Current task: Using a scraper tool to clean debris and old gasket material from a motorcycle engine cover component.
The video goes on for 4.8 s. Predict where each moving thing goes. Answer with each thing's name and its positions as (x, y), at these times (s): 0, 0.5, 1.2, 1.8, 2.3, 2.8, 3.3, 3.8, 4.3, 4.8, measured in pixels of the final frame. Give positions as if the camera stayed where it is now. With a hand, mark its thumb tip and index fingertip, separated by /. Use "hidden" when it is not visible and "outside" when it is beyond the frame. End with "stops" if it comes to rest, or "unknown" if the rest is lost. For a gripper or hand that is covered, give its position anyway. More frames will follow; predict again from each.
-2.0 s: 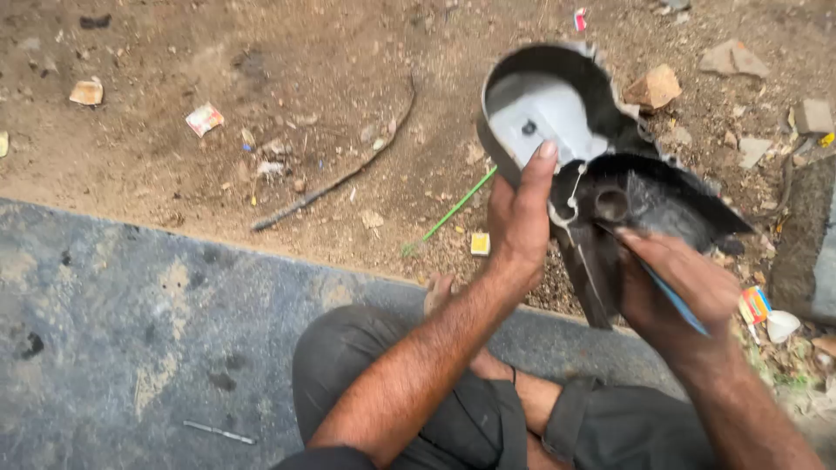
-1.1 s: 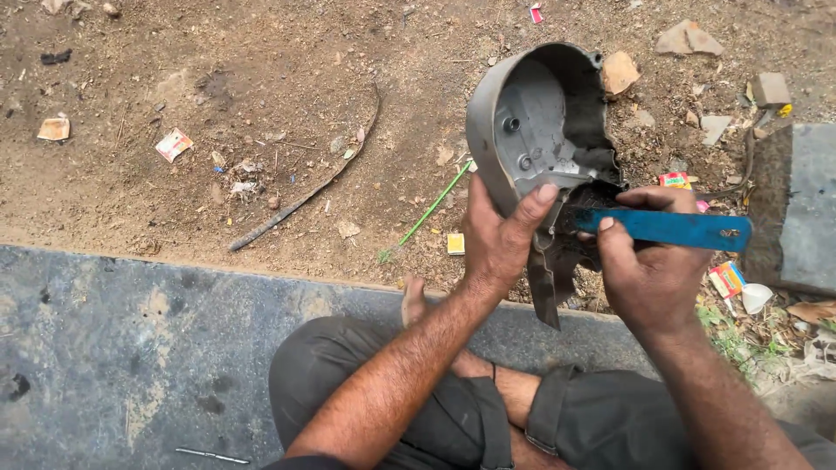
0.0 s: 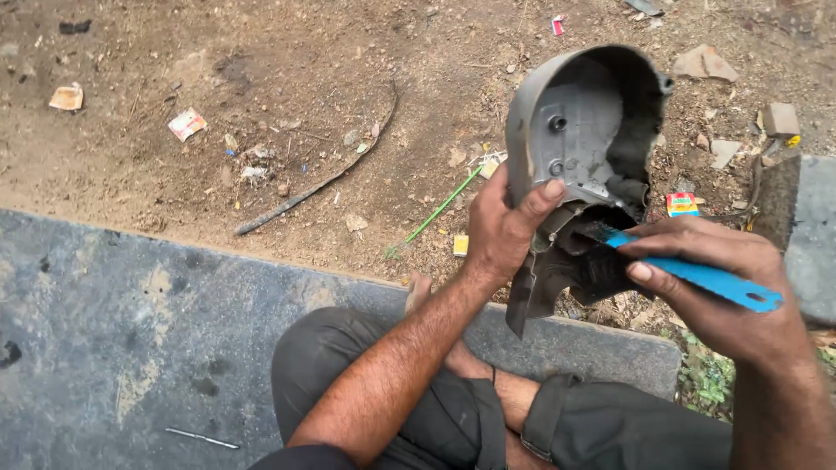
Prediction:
grey metal engine cover: (581, 189) (619, 196) (614, 198) (617, 195) (591, 204) (540, 176) (541, 188) (529, 191) (522, 193) (517, 189)
blue flat scraper blade: (690, 269) (652, 278) (639, 297) (626, 298) (717, 268) (761, 278) (726, 259) (654, 273) (629, 308) (678, 280)
left hand: (557, 187)/(542, 171) (617, 223)/(576, 166) (611, 214)/(582, 181) (618, 226)/(581, 183) (565, 202)/(556, 180) (476, 165)/(513, 161) (468, 165)/(507, 175) (467, 173)/(511, 176) (458, 183)/(503, 179) (450, 181)/(503, 172)
right hand: (633, 272)/(628, 248) (601, 282)/(605, 260) (596, 299)/(597, 277) (584, 301)/(589, 278) (694, 257)/(671, 236) (735, 268)/(718, 225) (699, 246)/(710, 230) (629, 261)/(653, 245) (607, 284)/(646, 280) (661, 258)/(693, 250)

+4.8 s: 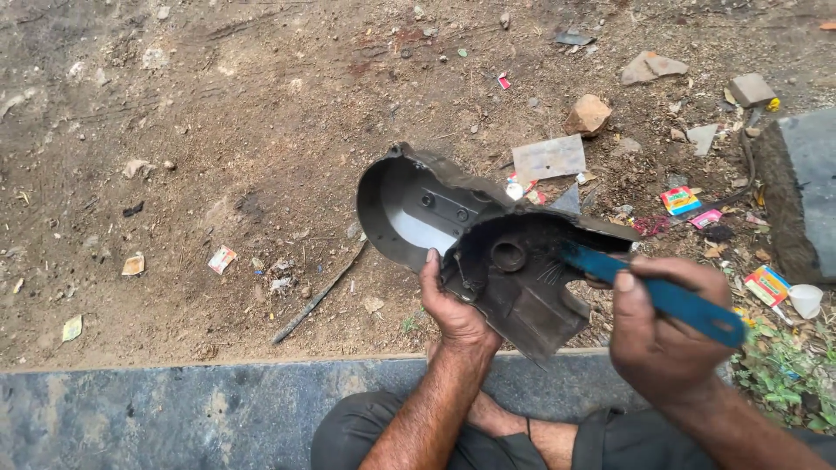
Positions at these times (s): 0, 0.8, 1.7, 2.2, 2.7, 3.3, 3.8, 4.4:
blue flat scraper blade: (653, 295) (607, 334) (613, 305) (608, 320) (607, 314) (610, 343) (605, 352) (637, 322)
right hand: (630, 278)/(657, 262) (579, 326)/(598, 320) (579, 287)/(603, 276) (568, 299)/(577, 282) (575, 298)/(584, 289) (571, 313)/(581, 303) (568, 323)/(579, 314) (594, 296)/(610, 280)

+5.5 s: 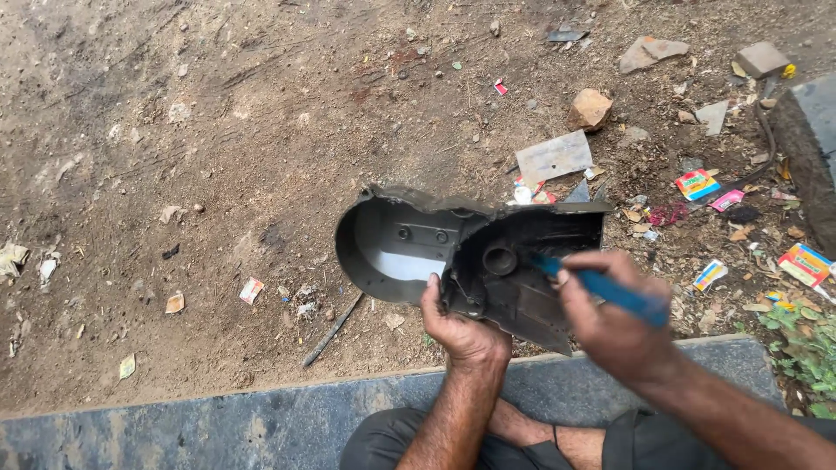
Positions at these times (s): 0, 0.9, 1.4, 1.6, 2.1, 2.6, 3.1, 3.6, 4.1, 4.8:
grey metal engine cover: (473, 258) (490, 245) (498, 238) (497, 236) (498, 239) (501, 241) (500, 235) (471, 240) (441, 238) (449, 248)
blue flat scraper blade: (604, 287) (601, 290) (622, 268) (618, 266) (650, 247) (597, 290) (626, 288) (526, 385) (528, 384) (569, 392)
left hand: (427, 280)/(467, 248) (432, 249)/(472, 230) (441, 242)/(470, 230) (443, 243)/(467, 231) (439, 242)/(476, 233) (445, 243)/(478, 234) (435, 246)/(481, 235) (412, 259)/(453, 230) (396, 259)/(428, 228) (398, 265)/(431, 238)
right hand: (569, 281)/(573, 266) (551, 283)/(561, 266) (567, 267)/(584, 262) (561, 267)/(576, 260) (587, 248)/(600, 245) (548, 295)/(554, 276) (579, 292)/(578, 283) (528, 378)/(510, 347) (537, 378)/(523, 351) (551, 414)/(535, 352)

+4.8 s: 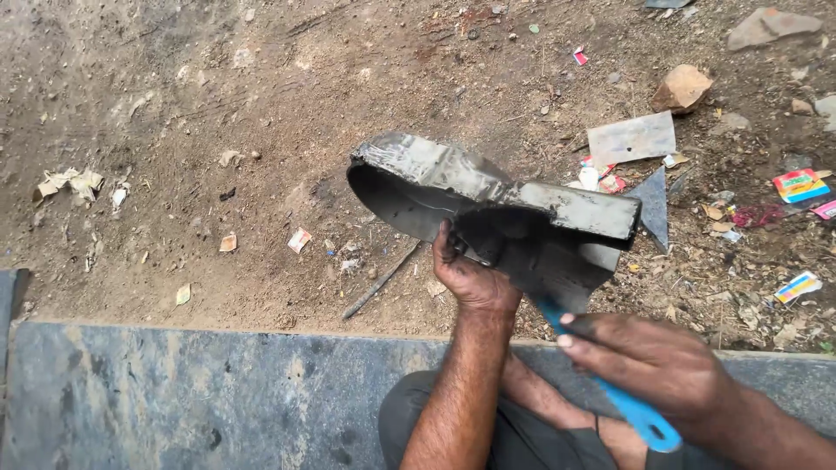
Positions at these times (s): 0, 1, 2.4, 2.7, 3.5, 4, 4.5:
grey metal engine cover: (494, 215) (511, 207) (529, 205) (527, 209) (554, 225) (547, 220) (561, 221)
blue flat scraper blade: (607, 376) (587, 341) (603, 330) (611, 312) (641, 269) (622, 290) (634, 256)
left hand: (439, 227)/(476, 203) (452, 221)/(479, 198) (463, 226)/(515, 199) (467, 225)/(517, 202) (483, 227)/(542, 205) (491, 234)/(542, 215) (500, 231)/(554, 220)
right hand: (584, 396)/(576, 331) (579, 351)/(551, 310) (586, 313)/(568, 293) (589, 299)/(575, 270) (615, 269)/(612, 245) (585, 288)/(576, 270) (596, 259)/(587, 243)

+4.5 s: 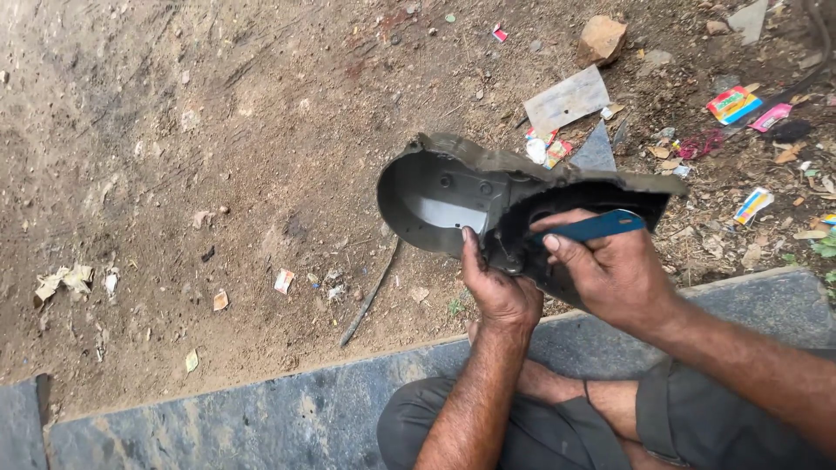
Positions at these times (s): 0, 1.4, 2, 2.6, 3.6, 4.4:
blue flat scraper blade: (585, 228) (614, 194) (622, 197) (597, 215) (599, 202) (588, 206)
left hand: (460, 233)/(510, 209) (458, 238)/(500, 211) (451, 235)/(507, 207) (477, 240)/(513, 217) (458, 239)/(508, 211) (466, 244)/(516, 219)
right hand: (550, 241)/(539, 227) (572, 206)/(558, 194) (580, 205)/(571, 191) (581, 210)/(563, 201) (581, 197)/(564, 193) (577, 203)/(563, 195)

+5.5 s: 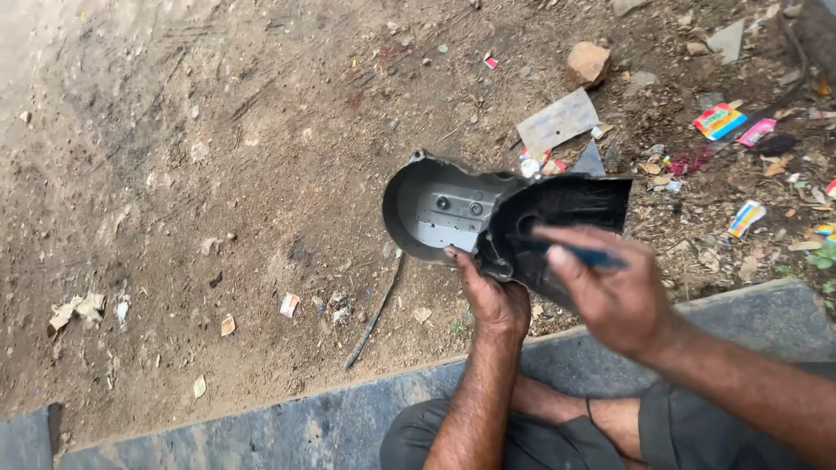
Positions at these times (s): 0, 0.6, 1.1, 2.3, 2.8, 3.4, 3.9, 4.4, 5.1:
grey metal engine cover: (503, 222) (494, 218) (491, 220) (485, 222) (511, 232) (505, 230) (511, 227) (516, 224) (523, 229)
blue flat scraper blade: (577, 253) (571, 246) (573, 263) (588, 216) (613, 208) (602, 226) (602, 225) (615, 203) (627, 196)
left hand: (446, 255)/(486, 222) (437, 256)/(473, 220) (435, 258)/(474, 222) (426, 253)/(465, 225) (457, 228)/(482, 219) (465, 234)/(472, 225) (481, 232)/(469, 217) (464, 231)/(465, 226) (449, 230)/(487, 222)
right hand: (565, 247)/(546, 231) (536, 262)/(523, 236) (568, 261)/(567, 240) (577, 226)/(565, 200) (592, 224)/(570, 202) (570, 231)/(548, 216) (569, 231)/(548, 211) (609, 196)/(595, 177) (598, 202)/(583, 180)

